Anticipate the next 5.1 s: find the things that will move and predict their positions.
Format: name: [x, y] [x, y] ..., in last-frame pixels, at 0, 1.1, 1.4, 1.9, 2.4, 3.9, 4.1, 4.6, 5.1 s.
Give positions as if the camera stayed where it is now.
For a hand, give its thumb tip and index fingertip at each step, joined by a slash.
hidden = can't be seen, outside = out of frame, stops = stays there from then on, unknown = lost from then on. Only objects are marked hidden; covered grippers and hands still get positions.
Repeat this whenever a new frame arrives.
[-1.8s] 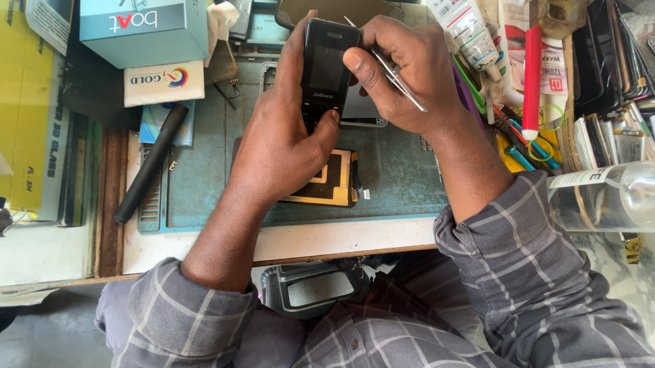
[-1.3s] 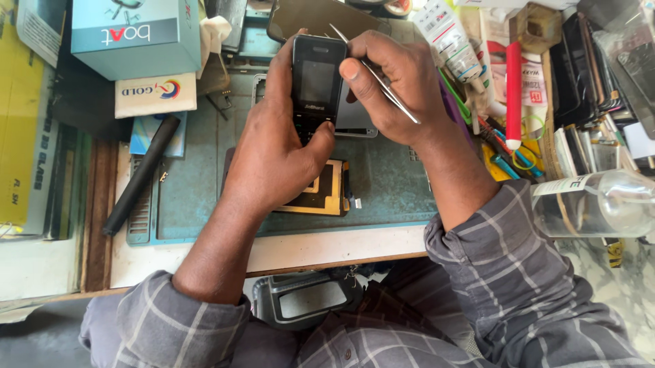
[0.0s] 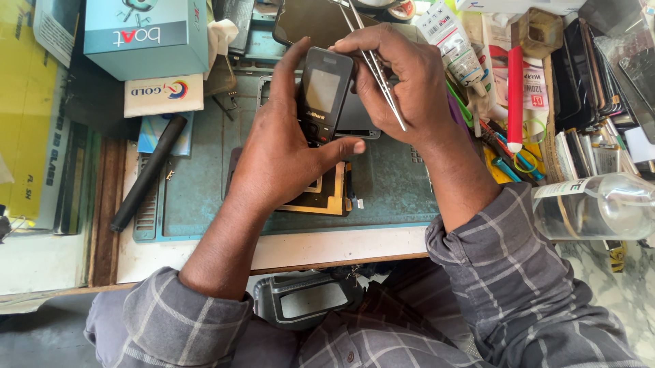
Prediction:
black keypad phone: [322, 100] [323, 85] [321, 86] [318, 84] [320, 85] [322, 88] [324, 88] [326, 89] [325, 94]
metal tweezers: [376, 70] [389, 62] [387, 62] stops
left hand: [355, 144]/[302, 42] [343, 120]/[308, 42] [342, 122]/[312, 43] [319, 119]/[311, 39] [320, 118]/[314, 45] [324, 127]/[308, 53] [327, 125]/[311, 47] [324, 122]/[314, 46] [299, 109]/[311, 51]
right hand: [359, 58]/[347, 46] [356, 67]/[359, 35] [350, 65]/[359, 39] [346, 67]/[356, 38] [344, 67]/[355, 40] [364, 52]/[351, 40] stops

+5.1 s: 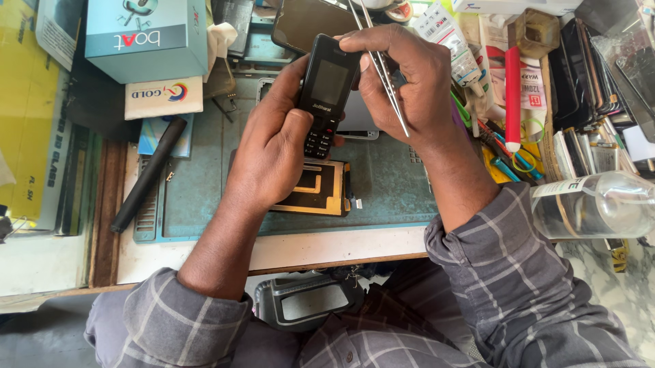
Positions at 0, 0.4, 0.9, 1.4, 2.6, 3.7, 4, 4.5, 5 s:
black keypad phone: [324, 96] [322, 96] [318, 91] outside hidden hidden hidden hidden hidden
metal tweezers: [382, 67] [379, 67] [380, 68] [392, 61] [373, 103] [375, 90] [376, 76] [378, 65] [365, 110]
left hand: [298, 111]/[310, 53] [308, 124]/[312, 59] [324, 127]/[307, 53] [123, 79]/[57, 36] [230, 180]/[198, 128] [330, 175]/[306, 123] [302, 148]/[296, 118] [244, 190]/[226, 145] [280, 213]/[270, 159]
right hand: [365, 55]/[350, 42] [360, 53]/[351, 46] [362, 52]/[352, 41] [369, 47]/[360, 27] [346, 102]/[339, 102] [348, 92]/[345, 93] [354, 69]/[345, 61] [344, 107]/[330, 103] [331, 135]/[322, 117]

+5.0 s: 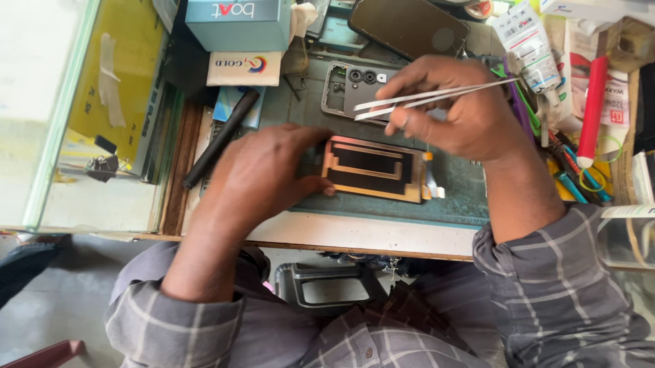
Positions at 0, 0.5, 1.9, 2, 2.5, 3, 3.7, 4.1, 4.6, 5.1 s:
metal tweezers: [435, 96] [411, 117] [399, 135] [401, 138] [430, 100] [398, 101] [395, 127] [396, 130] [393, 126] [397, 133]
left hand: [328, 189]/[326, 136] [322, 190]/[323, 154] [322, 193]/[320, 172] [323, 192]/[319, 172] [320, 192]/[319, 171] [321, 192]/[319, 170] stops
right hand: [396, 117]/[388, 99] [374, 143]/[373, 129] [358, 146]/[366, 140] [359, 150]/[368, 144] [389, 111]/[388, 101] [374, 108]/[382, 93] [372, 138]/[372, 127] [371, 144]/[371, 133] [373, 138]/[374, 127] [381, 143]/[382, 133]

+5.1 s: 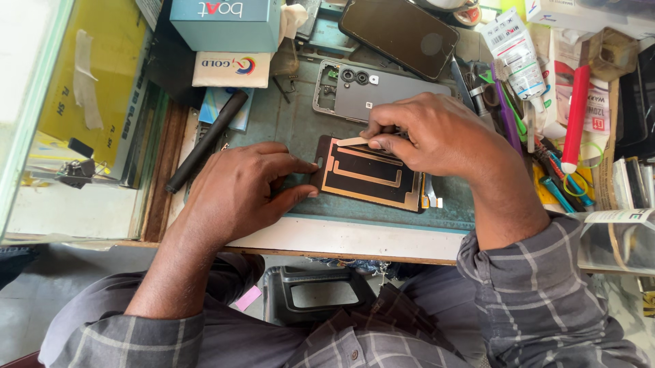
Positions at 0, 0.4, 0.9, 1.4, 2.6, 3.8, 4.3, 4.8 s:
metal tweezers: [391, 136] [393, 136] [391, 135] [390, 132] [385, 149] [467, 44] [449, 74] [447, 81]
black phone display panel with copper strips: [368, 174] [368, 174] [368, 174] [368, 174] [368, 174] [379, 176] [344, 174] [331, 170]
left hand: [314, 195]/[306, 172] [314, 195]/[306, 172] [314, 195]/[303, 172] [313, 196]/[305, 172] [307, 188]/[306, 173] [376, 205]/[388, 147] [341, 203]/[351, 145] [383, 247]/[389, 177]
right hand: [374, 145]/[375, 136] [377, 143]/[376, 134] [373, 143]/[375, 132] [373, 139]/[375, 128] [363, 161]/[367, 154] [457, 53]/[446, 69] [456, 64]/[430, 81] [415, 100]/[418, 95]

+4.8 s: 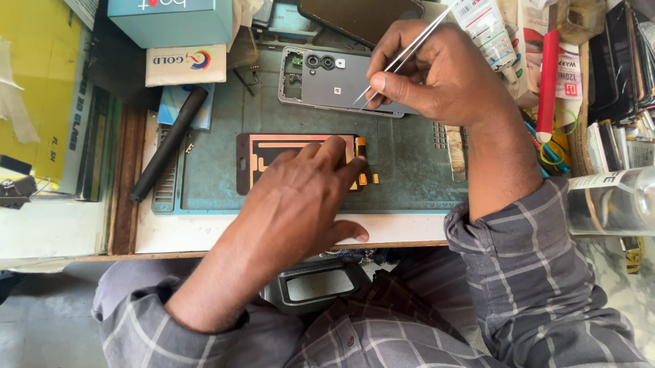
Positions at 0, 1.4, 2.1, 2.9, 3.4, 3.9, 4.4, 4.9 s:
metal tweezers: [405, 56] [375, 90] [372, 89] [371, 87] [362, 87] [357, 88] [355, 87] [352, 89]
left hand: [360, 238]/[358, 165] [371, 252]/[350, 160] [375, 254]/[354, 152] [376, 249]/[355, 153] [376, 250]/[356, 149] [375, 252]/[351, 155] stops
right hand: [375, 81]/[378, 75] [358, 116]/[365, 116] [360, 119]/[364, 113] [361, 119]/[366, 110] [350, 119]/[362, 115] [348, 120]/[357, 113] [346, 120]/[356, 117] [345, 123]/[355, 123]

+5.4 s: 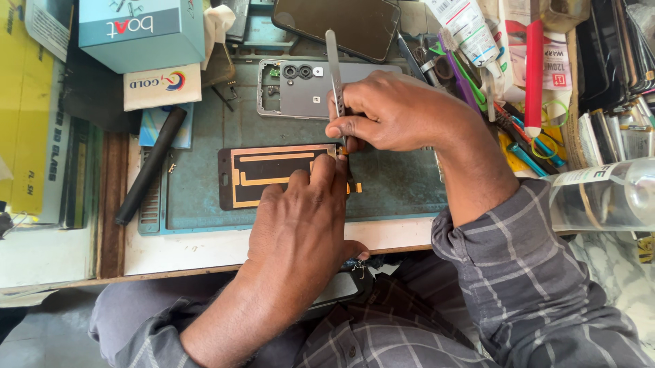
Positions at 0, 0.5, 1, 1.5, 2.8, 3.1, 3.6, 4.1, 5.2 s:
metal tweezers: [337, 92] [350, 97] [352, 95] [341, 94] [339, 101] [348, 92] [350, 86] [417, 155] [390, 184]
left hand: [363, 261]/[332, 161] [361, 258]/[334, 163] [362, 262]/[332, 161] [362, 262]/[332, 158] [364, 257]/[331, 157] [360, 257]/[334, 163] [362, 260]/[335, 159] [343, 252]/[340, 169] [346, 252]/[333, 173]
right hand: [332, 131]/[342, 131] [337, 134]/[340, 131] [338, 133]/[342, 131] [332, 133]/[340, 133] [337, 141]/[340, 138] [337, 135]/[341, 132] [343, 134]/[342, 130] [372, 154]/[372, 129] [358, 168]/[368, 161]

